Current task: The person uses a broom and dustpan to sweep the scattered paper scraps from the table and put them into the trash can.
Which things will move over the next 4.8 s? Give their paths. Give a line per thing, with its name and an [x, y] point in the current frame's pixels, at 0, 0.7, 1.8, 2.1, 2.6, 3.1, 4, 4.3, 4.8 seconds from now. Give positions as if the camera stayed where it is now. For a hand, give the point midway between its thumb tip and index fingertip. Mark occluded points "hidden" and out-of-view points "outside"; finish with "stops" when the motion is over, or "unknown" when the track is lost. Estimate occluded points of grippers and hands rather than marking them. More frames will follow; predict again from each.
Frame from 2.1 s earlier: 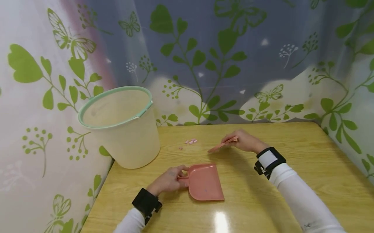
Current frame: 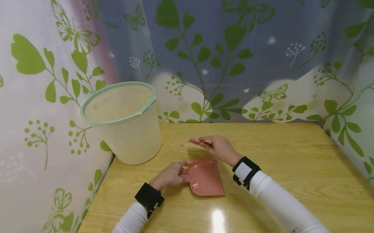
pink hand brush: [200, 143] [191, 149] [228, 150] [228, 148] [238, 149] [225, 165] [224, 153] [213, 166] [205, 134]
pink paper scrap: hidden hidden hidden [229, 161] hidden hidden [218, 169] [210, 178] [204, 182]
right hand: [198, 141] [191, 147] [229, 146] [229, 146] [233, 148] [222, 164] [220, 146] [211, 158] [203, 134]

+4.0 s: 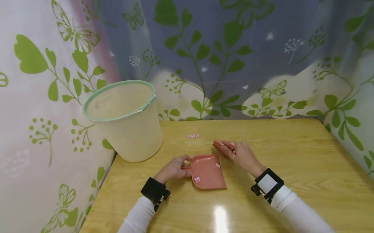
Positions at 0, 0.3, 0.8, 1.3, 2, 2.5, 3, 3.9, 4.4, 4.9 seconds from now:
pink hand brush: [224, 150] [213, 162] [204, 131] [208, 135] [229, 147] [235, 158] [240, 158] [210, 170] [207, 128] [216, 138]
pink paper scrap: [218, 165] [210, 174] [204, 179] [204, 179] [204, 179] [204, 179] [204, 179] hidden hidden hidden
pink paper scrap: hidden hidden hidden hidden [223, 153] [230, 163] [230, 164] hidden hidden hidden
pink paper scrap: hidden hidden hidden [200, 136] [200, 136] [200, 136] [200, 136] [200, 136] [200, 136] [208, 145]
right hand: [219, 143] [211, 155] [203, 131] [209, 133] [228, 145] [233, 153] [234, 154] [205, 159] [207, 127] [219, 136]

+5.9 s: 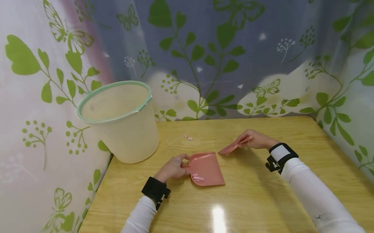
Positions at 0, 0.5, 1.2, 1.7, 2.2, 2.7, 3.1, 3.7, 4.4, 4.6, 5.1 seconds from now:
pink dustpan: [205, 169] [205, 169] [204, 169] [198, 170] [204, 169] [204, 170] [204, 169] [204, 169] [204, 168] [204, 168] [200, 170]
pink hand brush: [231, 148] [237, 156] [219, 162] [205, 165] [200, 134] [196, 139] [213, 136] [224, 146] [227, 153] [219, 157] [210, 165]
pink paper scrap: [219, 154] [231, 162] [200, 181] [177, 195] stops
pink paper scrap: [190, 138] [190, 138] [190, 138] [190, 138] [190, 138] [201, 144] [210, 148] [218, 153] [225, 159] [217, 163] [205, 181]
right hand: [233, 143] [229, 147] [218, 154] [200, 149] [199, 134] [196, 138] [214, 135] [224, 144] [218, 146] [212, 148] [203, 149]

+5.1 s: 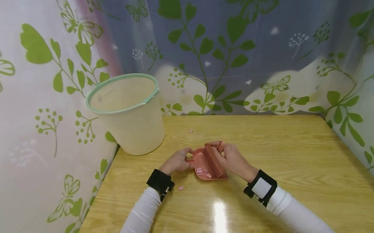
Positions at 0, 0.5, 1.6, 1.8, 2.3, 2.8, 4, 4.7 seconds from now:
pink dustpan: [204, 164] [209, 164] [208, 163] [208, 163] [209, 164] [207, 164] [184, 158] [155, 145]
pink hand brush: [214, 160] [193, 125] [236, 132] [235, 144] [244, 150] [220, 159] [234, 161] [232, 163]
pink paper scrap: [191, 131] hidden [230, 149] [230, 149] [232, 158] [215, 164] hidden hidden
left hand: [194, 158] [195, 158] [194, 158] [194, 158] [194, 158] [194, 158] [171, 155] [141, 145]
right hand: [208, 144] [196, 125] [234, 132] [231, 141] [235, 142] [217, 148] [234, 147] [234, 148]

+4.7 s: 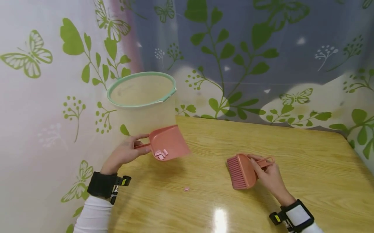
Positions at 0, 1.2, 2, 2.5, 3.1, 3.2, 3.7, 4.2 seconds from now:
pink dustpan: [168, 143] [147, 88] [139, 92] [135, 85] [160, 87] [169, 94] [220, 156] [230, 174]
pink hand brush: [243, 171] [243, 174] [244, 175] [245, 176] [245, 177] [245, 177] [255, 174] [244, 169]
left hand: [154, 141] [131, 90] [130, 92] [127, 86] [143, 94] [152, 101] [203, 148] [218, 161]
right hand: [247, 156] [247, 157] [249, 157] [249, 158] [250, 160] [250, 160] [260, 160] [245, 169]

